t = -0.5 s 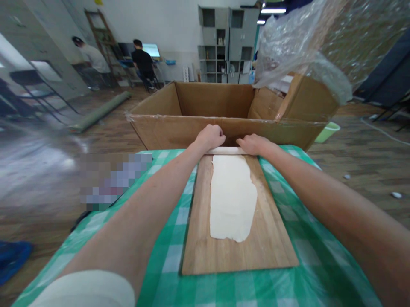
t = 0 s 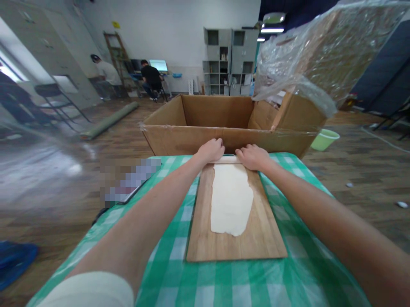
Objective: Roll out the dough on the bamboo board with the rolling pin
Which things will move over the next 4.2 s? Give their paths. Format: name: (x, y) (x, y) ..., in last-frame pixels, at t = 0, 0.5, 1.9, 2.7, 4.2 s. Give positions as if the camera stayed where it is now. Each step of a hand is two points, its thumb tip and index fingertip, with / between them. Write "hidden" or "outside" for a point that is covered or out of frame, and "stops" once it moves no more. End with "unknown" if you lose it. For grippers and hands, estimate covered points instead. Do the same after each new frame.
wooden rolling pin: (229, 160) (233, 169) (236, 163) (243, 179) (231, 156)
left hand: (223, 146)/(222, 146) (226, 165)/(226, 159) unknown
right hand: (238, 155)/(239, 157) (236, 171)/(245, 157) (244, 160)/(248, 160) (254, 179)/(253, 171) (231, 145)/(237, 148)

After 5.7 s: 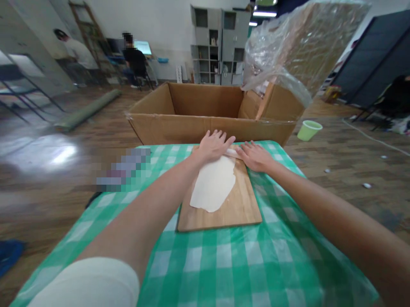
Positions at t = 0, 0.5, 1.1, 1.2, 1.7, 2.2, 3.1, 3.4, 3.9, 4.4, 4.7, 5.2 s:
wooden rolling pin: (231, 153) (232, 148) (233, 148) (232, 146) (233, 154) (233, 161) (228, 149) (230, 155) (235, 162) (242, 175) (240, 161) (236, 146)
right hand: (236, 151)/(240, 148) (241, 147)/(240, 145) (241, 145)/(239, 145) (241, 143)/(240, 145) (241, 149)/(244, 149) (241, 166)/(240, 155) (235, 144)/(236, 146) (237, 152)/(243, 151) (242, 172)/(247, 154) (250, 177)/(252, 172) (254, 169)/(260, 169) (247, 158)/(251, 162)

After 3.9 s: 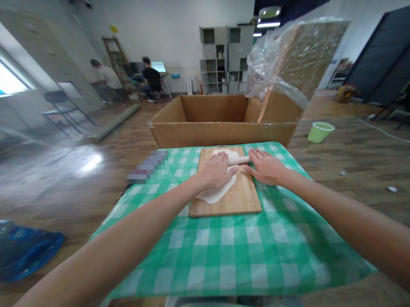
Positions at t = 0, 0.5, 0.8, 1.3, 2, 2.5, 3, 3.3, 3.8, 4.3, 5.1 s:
wooden rolling pin: (238, 160) (243, 170) (243, 159) (239, 146) (241, 168) (227, 168) (230, 172) (233, 175) (235, 175) (227, 167) (231, 174)
sheet of white dough: (219, 176) (219, 176) (219, 176) (218, 176) (218, 165) stops
left hand: (237, 168)/(228, 156) (244, 194)/(236, 172) (223, 189)/(216, 168) (223, 170)/(214, 165) (226, 154)/(226, 157) (219, 155)/(220, 157) (227, 169)/(223, 160) (230, 174)/(224, 162) (232, 179)/(226, 163) (223, 160)/(222, 157) (228, 168)/(223, 156)
right hand: (244, 168)/(249, 153) (252, 173)/(254, 169) (256, 166)/(261, 167) (248, 156)/(253, 160) (254, 158)/(259, 169) (234, 155)/(239, 161) (235, 171)/(231, 158) (238, 178)/(233, 162) (240, 182)/(235, 164) (230, 159)/(228, 153) (235, 174)/(233, 160)

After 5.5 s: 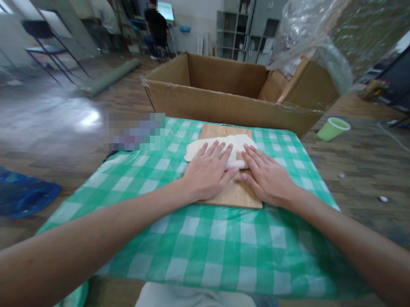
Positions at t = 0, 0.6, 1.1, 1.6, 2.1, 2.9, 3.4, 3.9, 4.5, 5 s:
wooden rolling pin: (237, 165) (246, 174) (239, 158) (235, 152) (244, 164) (229, 142) (234, 143) (231, 136) (226, 133) (231, 141)
left hand: (236, 170)/(232, 149) (240, 198)/(236, 165) (241, 170)/(235, 147) unknown
right hand: (240, 178)/(241, 153) (245, 209)/(247, 168) (243, 171)/(237, 148) (244, 140)/(235, 135) (250, 184)/(252, 152) (233, 129)/(234, 124) (236, 136)/(237, 128) (234, 108)/(232, 121) (232, 105)/(233, 123) (236, 130)/(234, 128)

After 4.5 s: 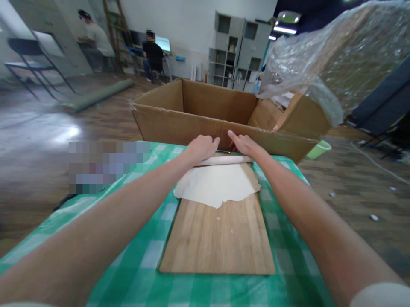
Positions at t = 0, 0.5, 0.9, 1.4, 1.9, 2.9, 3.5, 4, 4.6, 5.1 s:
wooden rolling pin: (222, 160) (229, 171) (229, 166) (227, 162) (223, 159) (233, 182) (223, 195) (217, 224) (219, 220) (335, 165)
sheet of white dough: (217, 183) (217, 183) (217, 183) (217, 183) (217, 183) (217, 183) (222, 182) (221, 182) (233, 162) (248, 241)
left hand: (219, 144)/(216, 145) (234, 164)/(223, 157) unknown
right hand: (228, 132)/(229, 149) (234, 158)/(230, 155) (234, 154)/(230, 150) (232, 137)/(229, 142) (232, 129)/(231, 146) (239, 173)/(242, 160) (252, 205)/(248, 199) (252, 219)/(248, 219) (258, 222)/(251, 221) (326, 192)/(319, 186)

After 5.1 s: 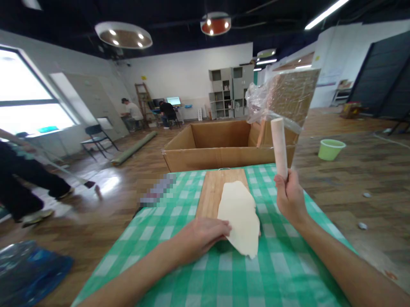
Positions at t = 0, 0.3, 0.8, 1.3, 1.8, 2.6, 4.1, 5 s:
wooden rolling pin: (281, 159) (273, 161) (273, 158) (274, 160) (267, 164) (226, 216) (222, 216) (225, 231)
sheet of white dough: (239, 217) (238, 221) (239, 223) (224, 203) stops
left hand: (224, 240)/(233, 239) (228, 214)/(230, 211) (241, 198)/(230, 193) (221, 172)/(218, 172) (226, 229)/(224, 204) (182, 208)/(188, 204) (220, 205)/(221, 192) (221, 242)/(221, 215)
right hand: (278, 176)/(279, 175) (272, 179)/(274, 176) (274, 177)/(277, 174) (272, 179)/(276, 178) (268, 182)/(271, 182) (241, 223)/(245, 218) (225, 212)/(238, 210) (233, 234)/(228, 211)

